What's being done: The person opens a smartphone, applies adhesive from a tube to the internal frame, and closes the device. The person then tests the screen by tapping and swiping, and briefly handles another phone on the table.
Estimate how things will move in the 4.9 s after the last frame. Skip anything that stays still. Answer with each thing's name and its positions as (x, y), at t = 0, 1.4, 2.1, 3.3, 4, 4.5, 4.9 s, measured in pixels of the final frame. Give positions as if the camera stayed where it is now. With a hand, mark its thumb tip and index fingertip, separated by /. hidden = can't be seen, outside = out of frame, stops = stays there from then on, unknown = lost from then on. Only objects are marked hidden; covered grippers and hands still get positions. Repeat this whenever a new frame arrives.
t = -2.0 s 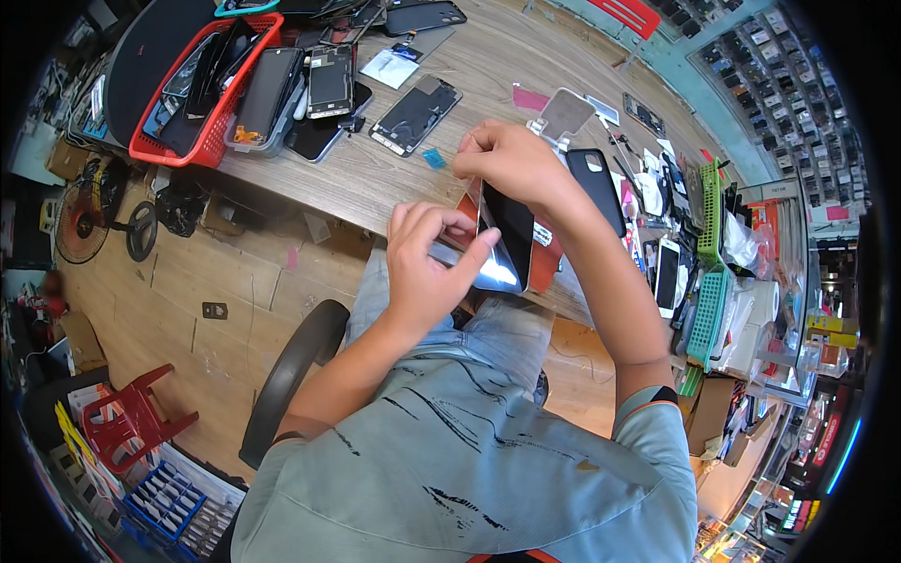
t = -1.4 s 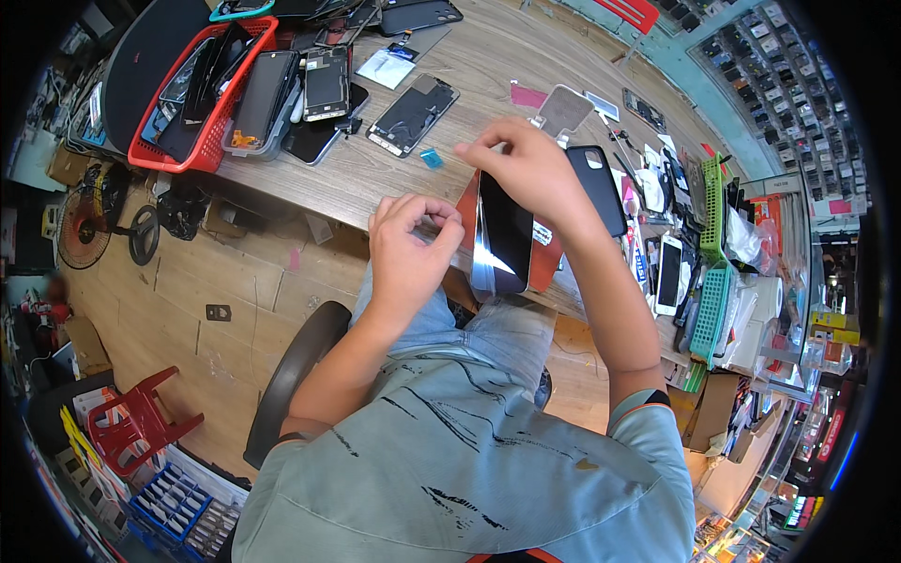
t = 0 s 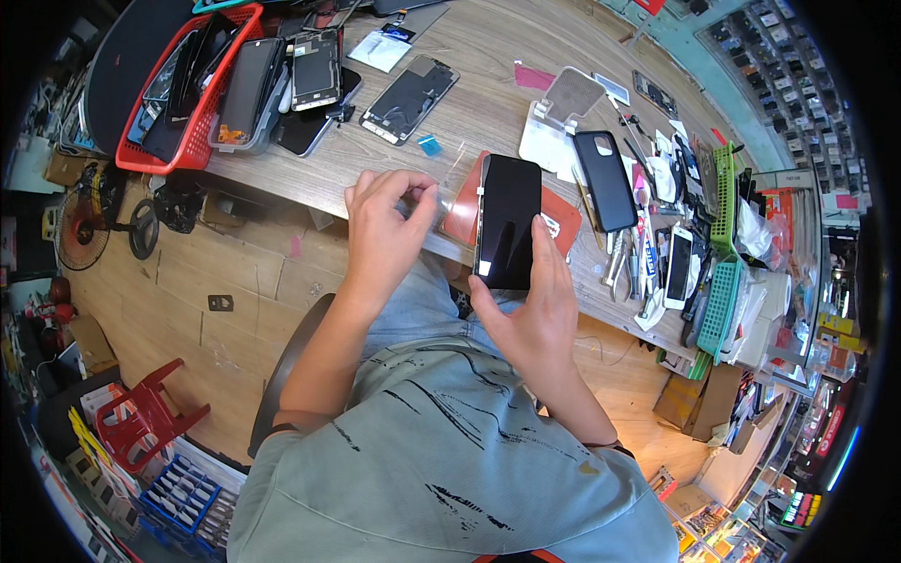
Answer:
black smartphone with hinged-open screen: (508, 222) (506, 223) (507, 223) (505, 225) (493, 212) (487, 213) (499, 212)
clear plastic screen film: (449, 193) (452, 187) (423, 160) (417, 143) stops
left hand: (434, 193)/(430, 186) (451, 166)/(449, 163) (412, 132)/(400, 113) (465, 274)/(465, 248) (474, 291)/(445, 209) (477, 284)/(448, 214) (490, 276)/(459, 204)
right hand: (479, 283)/(542, 218) (484, 281)/(545, 217) (484, 281)/(547, 216) (478, 292)/(549, 226) (498, 308)/(534, 245) (547, 280)/(561, 229) (562, 269)/(576, 228)

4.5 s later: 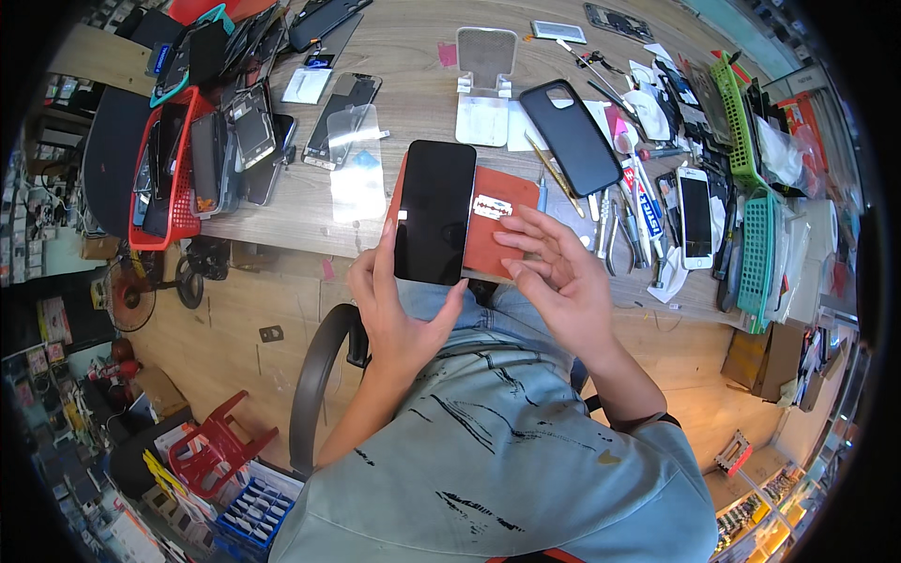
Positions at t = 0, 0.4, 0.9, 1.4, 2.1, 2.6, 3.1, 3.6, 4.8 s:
white, blue and red glue tube: (643, 198) (643, 198) (643, 198) (643, 198) (643, 198) (638, 207) (638, 203) (683, 196) (463, 227)
small white glue cap: (629, 156) (629, 156) (629, 156) (629, 156) (629, 156) (628, 166) (628, 160) hidden (418, 273)
left hand: (449, 285)/(384, 226) (453, 275)/(382, 216) (399, 266)/(374, 219) (380, 260)/(363, 214) (390, 245)/(352, 206) (404, 253)/(351, 219) (414, 259)/(386, 225) (414, 264)/(409, 234) (430, 280)/(423, 268)
right hand: (514, 268)/(520, 208) (528, 253)/(532, 203) (603, 244)/(613, 210) (674, 231)/(684, 215) (656, 221)/(671, 199) (658, 219)/(672, 208) (662, 226)/(676, 212) (698, 219)/(715, 209) (526, 227)/(532, 207)

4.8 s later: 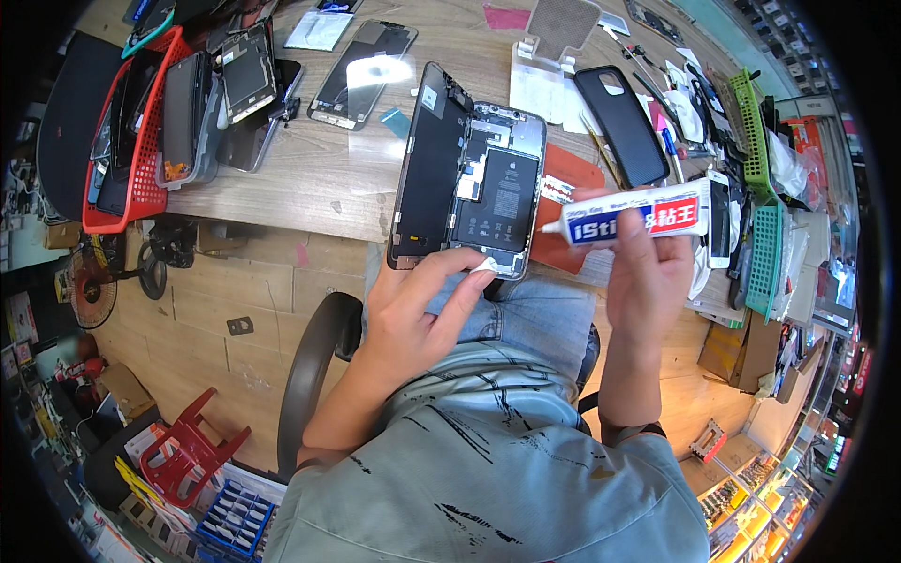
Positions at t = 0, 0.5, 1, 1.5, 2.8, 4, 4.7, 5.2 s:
white, blue and red glue tube: (633, 217) (633, 179) (617, 174) (605, 178) (596, 190) (599, 131) (602, 95) (600, 81)
small white glue cap: (486, 266) (483, 274) (477, 283) stops
left hand: (478, 273)/(473, 258) (473, 279)/(469, 264) (476, 293)/(469, 271) (479, 297)/(468, 271) (482, 291)/(471, 268) stops
right hand: (612, 219)/(610, 196) (602, 166)/(608, 150) (588, 162)/(592, 147) (579, 164)/(587, 151) (579, 171)/(587, 162) (576, 123)/(582, 140) (576, 92)/(582, 123) (572, 78)/(582, 109)

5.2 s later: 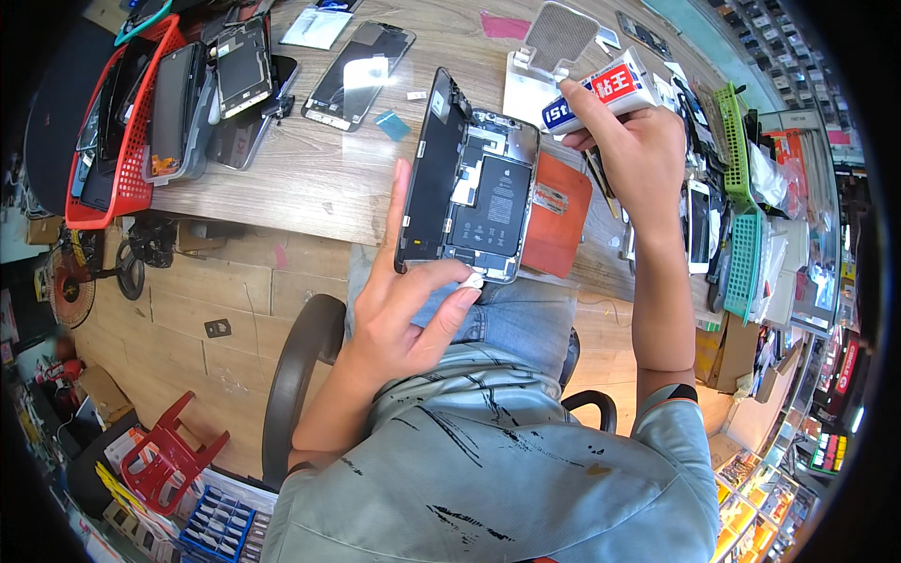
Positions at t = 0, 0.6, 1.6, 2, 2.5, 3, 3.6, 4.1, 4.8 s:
black smartphone with hinged-open screen: (480, 190) (480, 191) (485, 196) (484, 194) (483, 192) (485, 190) (474, 181) (470, 172) (472, 169)
white, blue and red glue tube: (598, 96) (583, 83) (539, 67) (528, 59) (528, 58) (625, 85) (567, 218) (535, 208) (532, 208)
small white glue cap: (473, 281) (475, 282) (479, 291) (477, 287) (475, 282) (472, 277) (450, 269) stops
right hand: (567, 89)/(573, 119) (550, 83)/(562, 110) (506, 70)/(526, 103) (493, 60)/(512, 90) (491, 61)/(505, 89) (612, 70)/(585, 73) (548, 218)/(549, 186) (512, 210)/(517, 179) (509, 208)/(512, 181)

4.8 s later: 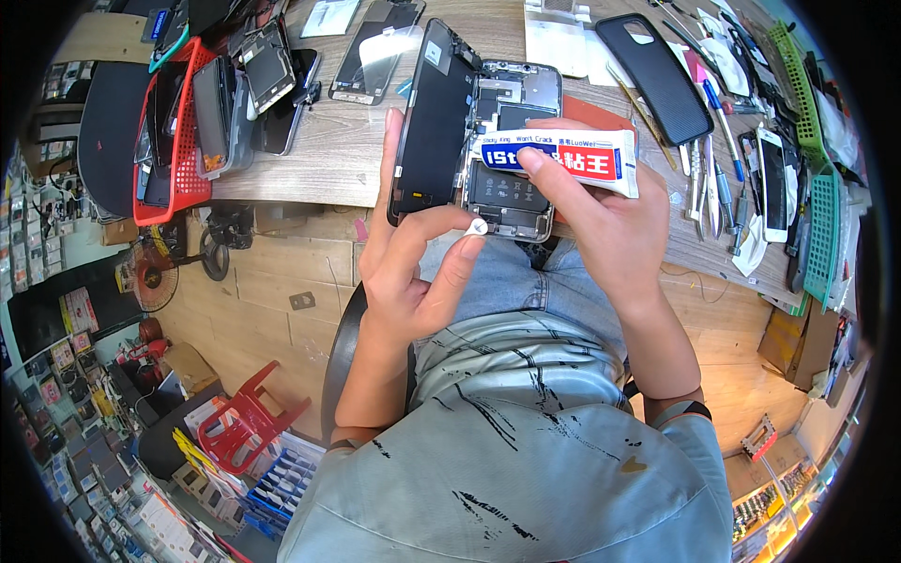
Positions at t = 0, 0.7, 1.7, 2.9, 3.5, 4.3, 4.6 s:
black smartphone with hinged-open screen: (493, 124) (493, 127) (495, 135) (497, 141) stops
white, blue and red glue tube: (558, 158) (555, 168) (556, 180) (555, 192) (556, 195) (549, 205) (549, 208)
small white glue cap: (477, 227) (474, 235) (471, 242) (465, 250) stops
left hand: (470, 241)/(461, 220) (468, 248)/(458, 229) (463, 251)/(456, 228) (459, 264)/(455, 242) (460, 256)/(456, 232) (458, 254)/(451, 236) (455, 259)/(448, 239)
right hand: (529, 159)/(533, 130) (526, 172)/(533, 141) (522, 186)/(530, 154) (520, 197)/(528, 163) (524, 202)/(525, 168) (519, 216)/(521, 190) (517, 221)/(520, 195)

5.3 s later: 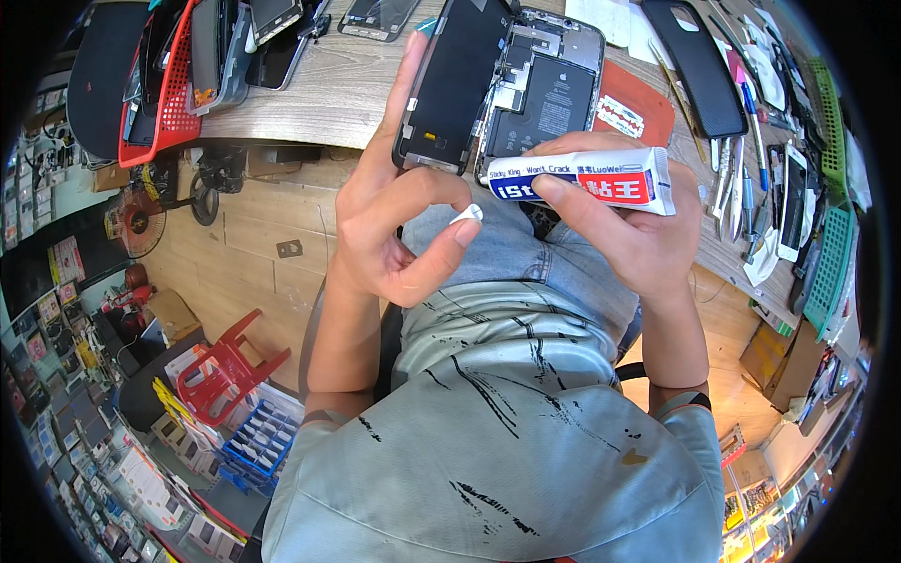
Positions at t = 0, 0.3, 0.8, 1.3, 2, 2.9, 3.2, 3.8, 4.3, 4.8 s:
white, blue and red glue tube: (579, 179) (580, 183) (589, 200) (598, 213) (611, 226) (629, 239) (635, 241) (648, 247) (658, 245) (663, 195)
right hand: (540, 188)/(549, 159) (542, 188)/(547, 163) (552, 200)/(559, 169) (568, 220)/(570, 182) (578, 227)/(586, 193) (592, 240)/(606, 205) (599, 242)/(613, 207) (613, 251)/(628, 215) (625, 247)/(635, 211) (633, 206)/(635, 177)

